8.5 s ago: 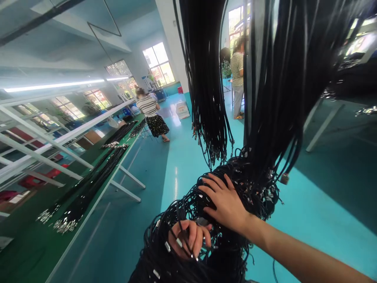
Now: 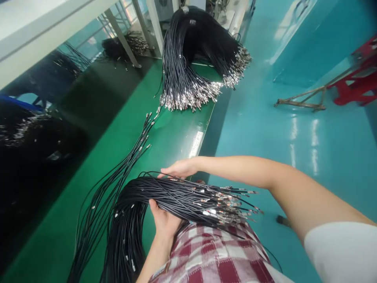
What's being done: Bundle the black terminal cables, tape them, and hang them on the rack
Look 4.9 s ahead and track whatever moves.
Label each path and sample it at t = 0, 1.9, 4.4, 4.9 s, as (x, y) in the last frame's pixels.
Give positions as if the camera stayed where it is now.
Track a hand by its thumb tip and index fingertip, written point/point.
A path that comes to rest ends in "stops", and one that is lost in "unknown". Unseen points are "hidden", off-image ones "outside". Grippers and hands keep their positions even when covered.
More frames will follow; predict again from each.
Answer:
bundle of black terminal cables: (147, 191) hidden hidden (90, 204)

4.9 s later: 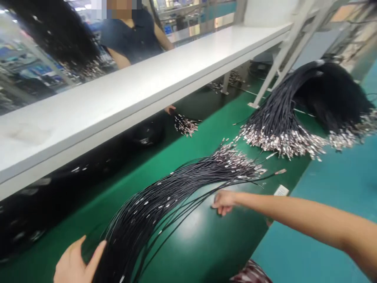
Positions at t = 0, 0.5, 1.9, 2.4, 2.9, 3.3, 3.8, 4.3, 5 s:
bundle of black terminal cables: (159, 197) (150, 210) (159, 231) (156, 230) (160, 239) (161, 240) (165, 239) (165, 227) (165, 208)
left hand: (110, 252)/(91, 245) outside outside/(146, 280) outside outside/(159, 276) outside outside (175, 260)/(186, 239) (211, 200)/(211, 174)
right hand: (212, 209)/(219, 212) (210, 179)/(209, 188) (221, 235)/(199, 222) (178, 234)/(173, 237) (195, 199)/(188, 199) (219, 209)/(212, 210) (233, 230)/(222, 217) outside/(181, 272) (236, 218)/(223, 207)

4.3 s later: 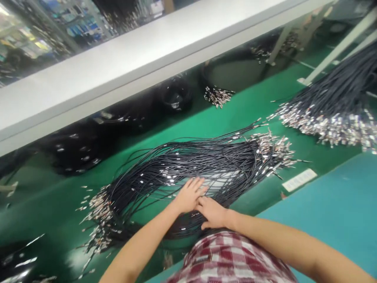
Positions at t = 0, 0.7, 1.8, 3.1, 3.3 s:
bundle of black terminal cables: (186, 175) (188, 160) (209, 142) (217, 142) (210, 143)
left hand: (192, 197)/(203, 187) (229, 164)/(235, 141) (238, 129)/(241, 127) (252, 108)/(247, 111) (259, 126)/(259, 123)
right hand: (203, 227)/(196, 205) (250, 182)/(239, 172) (256, 158)/(251, 158) (275, 145)/(271, 148) (272, 143)/(269, 147)

